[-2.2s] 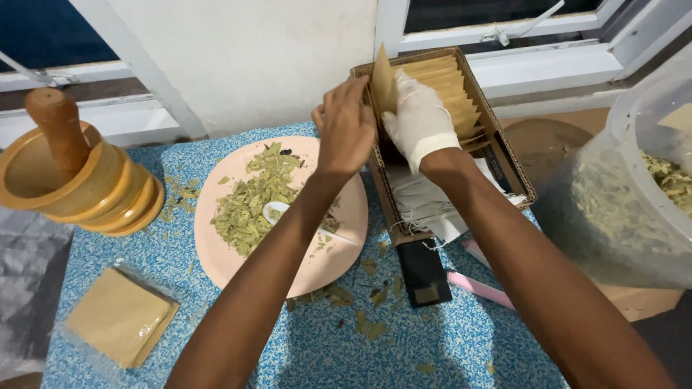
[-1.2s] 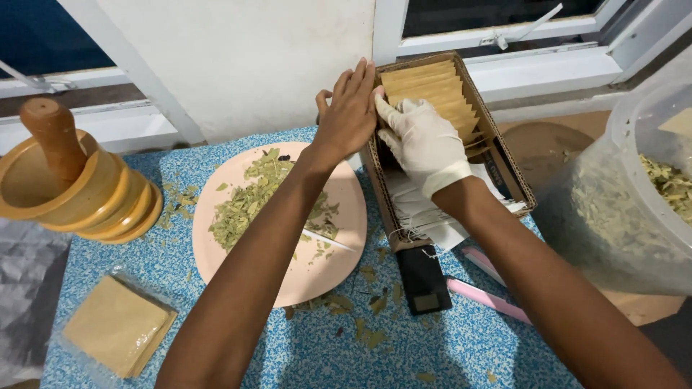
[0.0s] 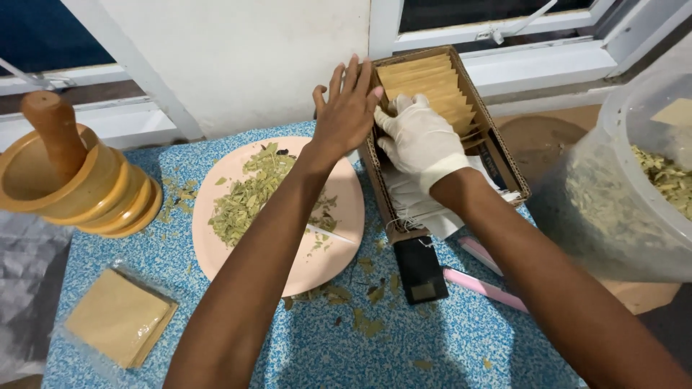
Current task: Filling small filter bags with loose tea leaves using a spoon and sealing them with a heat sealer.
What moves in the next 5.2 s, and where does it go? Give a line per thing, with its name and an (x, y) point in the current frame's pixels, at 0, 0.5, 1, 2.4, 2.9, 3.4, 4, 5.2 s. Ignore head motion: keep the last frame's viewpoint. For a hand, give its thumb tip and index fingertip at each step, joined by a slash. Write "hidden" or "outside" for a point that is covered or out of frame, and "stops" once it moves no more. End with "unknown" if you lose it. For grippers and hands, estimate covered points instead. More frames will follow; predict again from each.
white filter tea bag: hidden hidden (452, 172) (363, 210) (313, 264) (314, 273) (314, 264) (317, 264)
left hand: (378, 88)/(366, 60) (416, 159)/(410, 164) (428, 170)/(422, 176) (356, 204)/(357, 194) (310, 249)/(311, 238) (308, 259)/(309, 250) (306, 258)/(303, 251) (320, 267)/(311, 266)
right hand: (380, 135)/(379, 114) (452, 162)/(457, 158) (474, 186)/(454, 176) (361, 230)/(368, 198) (300, 267)/(298, 259) (319, 254)/(321, 261) (318, 252)/(323, 243) (319, 260)/(319, 244)

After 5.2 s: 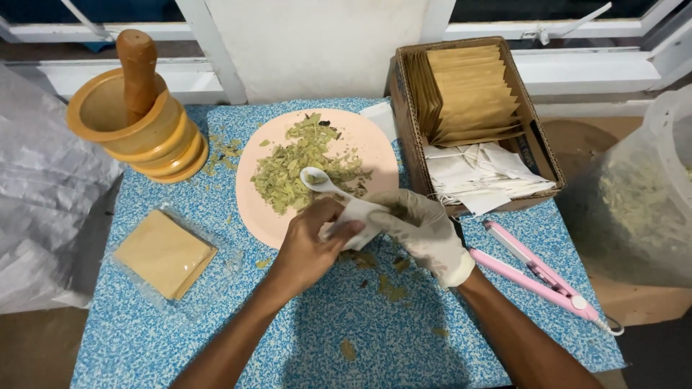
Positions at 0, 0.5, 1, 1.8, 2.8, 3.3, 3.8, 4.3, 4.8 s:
white filter tea bag: (358, 221) (360, 225) (365, 214) (378, 194) (370, 203) (371, 216) (366, 228) (368, 220) (369, 220)
pink heat sealer: (538, 277) (538, 277) (538, 277) (538, 277) (538, 277) (538, 277) (538, 277) (538, 277) (521, 263)
left hand: (359, 225)/(350, 225) (372, 238)/(358, 225) (361, 223)/(358, 218) (360, 219)/(352, 206) (358, 222)/(356, 217) (362, 228)/(362, 226) (357, 225)/(357, 221) stops
right hand: (363, 216)/(363, 203) (358, 216)/(359, 208) (380, 198)/(379, 189) (357, 220)/(360, 209) (360, 216)/(363, 205) (376, 203)/(376, 198) (373, 204)/(375, 201) (383, 219)/(389, 197) (491, 270)/(525, 234)

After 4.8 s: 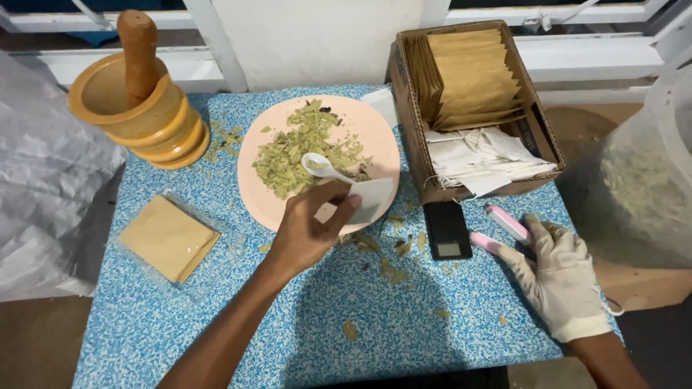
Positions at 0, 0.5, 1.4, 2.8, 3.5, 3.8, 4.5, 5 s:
white filter tea bag: (370, 201) (340, 190) (357, 216) (354, 229) (355, 231) (355, 232) stops
pink heat sealer: (521, 245) (544, 249) (383, 208) (383, 212) stops
left hand: (356, 201)/(357, 202) (323, 187)/(332, 184) (339, 218)/(338, 208) (341, 223)/(344, 209) (342, 223)/(346, 208) (345, 224)/(348, 208) (346, 222)/(348, 209) (348, 225)/(348, 217)
right hand: (491, 253)/(526, 218) (531, 271)/(555, 225) (383, 234)/(382, 187) (365, 233)/(373, 189) (366, 233)/(364, 190) (367, 234)/(360, 195) (370, 228)/(365, 196) (363, 231)/(378, 206)

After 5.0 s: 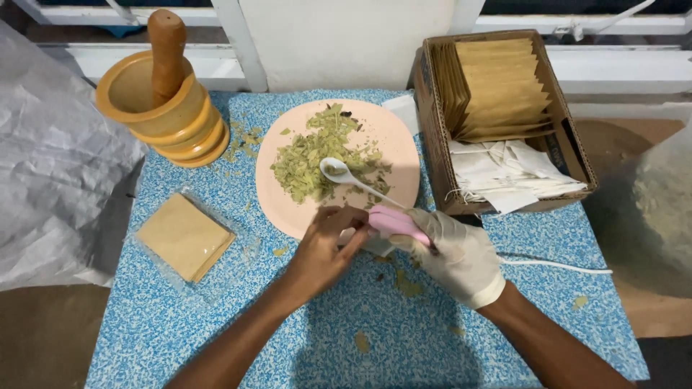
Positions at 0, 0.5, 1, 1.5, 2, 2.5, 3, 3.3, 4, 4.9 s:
right hand: (383, 241)/(400, 216) (396, 241)/(408, 220) (401, 237)/(414, 218) (407, 239)/(417, 224) (402, 237)/(416, 218) (397, 236)/(409, 215) (398, 231)/(410, 215) stops

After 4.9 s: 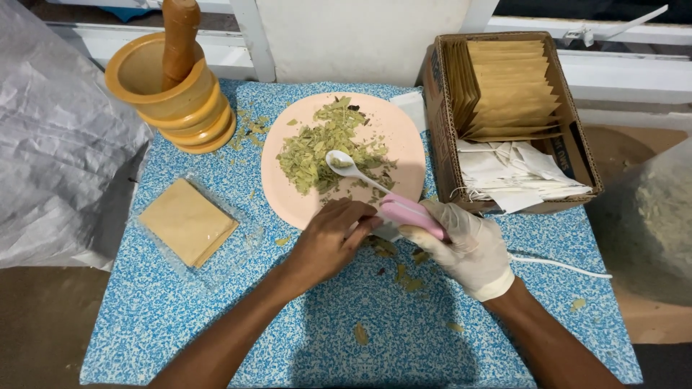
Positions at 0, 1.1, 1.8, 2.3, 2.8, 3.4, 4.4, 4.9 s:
white filter tea bag: (387, 230) (387, 231) (387, 231) (387, 230) (383, 232) (379, 207) (375, 200) (374, 201)
pink heat sealer: (416, 217) (417, 218) (417, 218) (417, 218) (413, 225) (423, 214) (543, 257) (561, 273)
left hand: (375, 224)/(375, 219) (374, 225)/(375, 221) (374, 224)/(374, 221) (376, 223)/(376, 216) (381, 228)/(381, 213) (369, 205)/(363, 196) (360, 202)/(360, 196) (359, 201)/(362, 196)
right hand: (406, 223)/(416, 208) (406, 225)/(417, 207) (407, 225)/(415, 212) (406, 228)/(420, 211) (395, 232)/(411, 201) (398, 237)/(421, 187) (519, 275)/(560, 232) (488, 285)/(526, 239)

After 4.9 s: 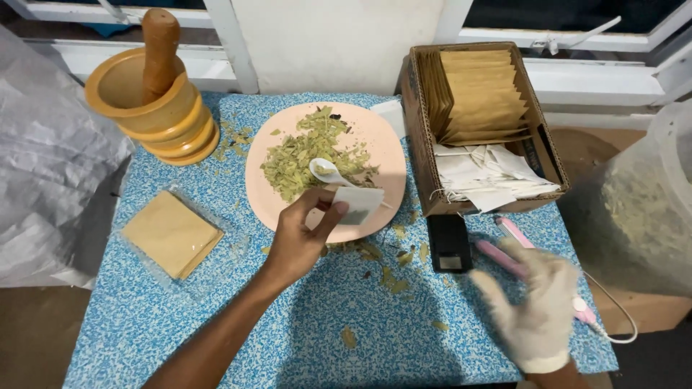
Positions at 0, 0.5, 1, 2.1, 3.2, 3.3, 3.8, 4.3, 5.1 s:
white filter tea bag: (357, 206) (367, 212) (367, 222) (317, 187) (297, 164) (298, 163) (276, 157) (276, 167) (346, 220)
brown paper envelope: hidden hidden hidden hidden (173, 230) (174, 230) (179, 233) (315, 253) (373, 251)
left hand: (342, 207)/(345, 202) (358, 218)/(349, 198) (368, 247)/(365, 234) (319, 196)/(322, 195) (304, 173)/(306, 172) (303, 172)/(305, 171) (281, 163)/(287, 163) (278, 175)/(283, 176) (353, 233)/(351, 231)
right hand: (469, 283)/(503, 238) (357, 221)/(362, 203) (363, 225)/(368, 220) (342, 243)/(344, 233) (269, 245)/(262, 241) (244, 259)/(236, 254) (241, 263)/(235, 259) (350, 240)/(340, 234) (375, 232)/(370, 219)

